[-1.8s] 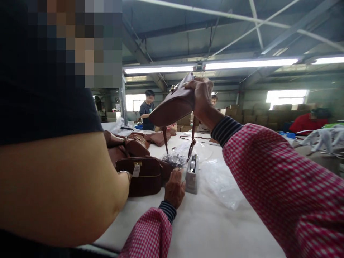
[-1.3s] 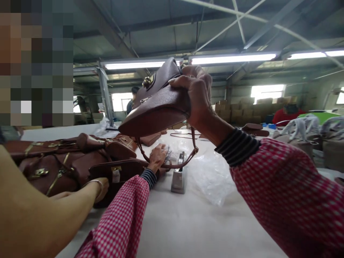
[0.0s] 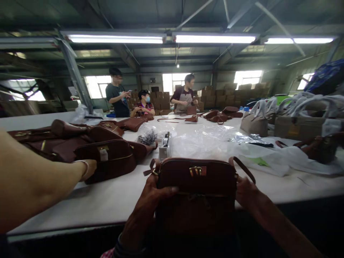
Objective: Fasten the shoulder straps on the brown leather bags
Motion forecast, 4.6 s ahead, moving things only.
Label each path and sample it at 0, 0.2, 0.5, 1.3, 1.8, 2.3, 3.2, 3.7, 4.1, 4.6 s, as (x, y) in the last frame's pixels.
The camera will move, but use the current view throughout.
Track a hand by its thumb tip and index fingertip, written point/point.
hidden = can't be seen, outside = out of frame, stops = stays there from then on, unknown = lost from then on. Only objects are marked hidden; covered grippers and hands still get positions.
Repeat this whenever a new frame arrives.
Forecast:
brown leather shoulder bag: (197, 201) (203, 213) (208, 257) outside outside outside outside outside outside outside
left hand: (181, 186)/(174, 164) (177, 185)/(173, 168) (173, 221)/(175, 200) (150, 250)/(151, 248) (155, 245)/(147, 233) unknown
right hand: (238, 173)/(221, 170) (239, 163)/(223, 161) (230, 196)/(224, 182) (248, 200)/(243, 197) (254, 197)/(251, 193) (276, 222)/(267, 216) (253, 229)/(246, 225) (272, 246)/(268, 243) (265, 244)/(254, 235) (285, 213)/(283, 216)

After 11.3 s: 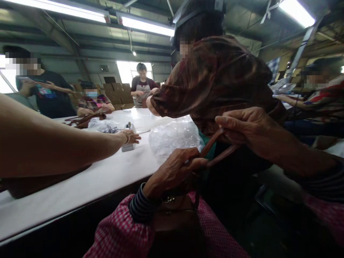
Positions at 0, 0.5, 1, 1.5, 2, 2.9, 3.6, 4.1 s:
brown leather shoulder bag: (176, 224) (189, 232) (185, 227) (182, 222) (196, 230) (192, 224) (170, 246) (159, 229)
left hand: (209, 159)/(202, 167) (226, 178)/(217, 182) (207, 180)/(200, 184) (201, 179)/(196, 183) (201, 188)/(199, 186) (174, 202)/(173, 186) (154, 236)/(157, 220) (147, 198)/(152, 185)
right hand: (215, 117)/(232, 134) (245, 107)/(257, 128) (229, 171)/(226, 163) (216, 171)/(219, 179) unknown

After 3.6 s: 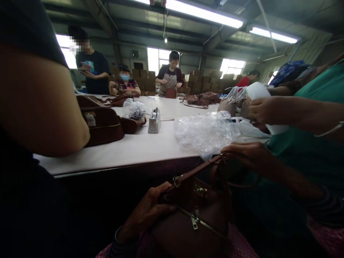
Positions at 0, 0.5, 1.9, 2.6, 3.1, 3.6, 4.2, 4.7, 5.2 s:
brown leather shoulder bag: (192, 219) (190, 201) (192, 204) (207, 206) (193, 202) (202, 206) (212, 208) (199, 205) (202, 202)
left hand: (178, 207)/(181, 195) (178, 174)/(182, 165) (175, 165)/(171, 161) (187, 159)/(179, 146) (182, 175)/(181, 166) (192, 166)/(185, 160) (195, 172)/(180, 154) unknown
right hand: (226, 151)/(222, 154) (216, 154)/(209, 155) (208, 191)/(209, 186) (231, 187)/(219, 178) (234, 179)/(232, 183) (248, 176)/(243, 177) (260, 174)/(255, 173) (261, 189)/(255, 184) (258, 178)/(255, 177)

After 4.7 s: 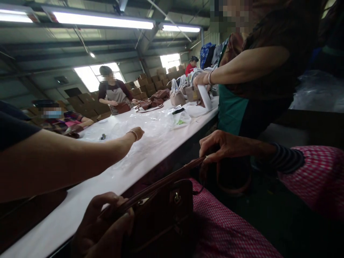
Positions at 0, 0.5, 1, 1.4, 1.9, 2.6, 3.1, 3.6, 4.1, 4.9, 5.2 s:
brown leather shoulder bag: (160, 222) (160, 218) (164, 218) (162, 221) (166, 216) (166, 208) (158, 211) (156, 207) (152, 206) (138, 216) (149, 207)
right hand: (205, 163)/(201, 162) (203, 154)/(202, 154) (180, 194)/(169, 176) (170, 190)/(174, 190) (180, 189)/(187, 186) (190, 180)/(186, 170) (201, 164)/(201, 164) unknown

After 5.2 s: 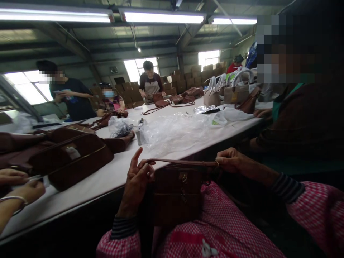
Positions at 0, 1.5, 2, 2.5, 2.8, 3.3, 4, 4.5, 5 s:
brown leather shoulder bag: (177, 193) (165, 190) (159, 201) (163, 198) (162, 196) (164, 197) (165, 195) (170, 198) (172, 197)
right hand: (213, 160)/(219, 168) (181, 174)/(179, 172) (187, 175)/(188, 172) (191, 166)/(193, 168) (191, 157)/(193, 164) (196, 160)/(197, 164) (196, 170)/(192, 169) (191, 165)/(187, 165) (182, 185)/(184, 181)

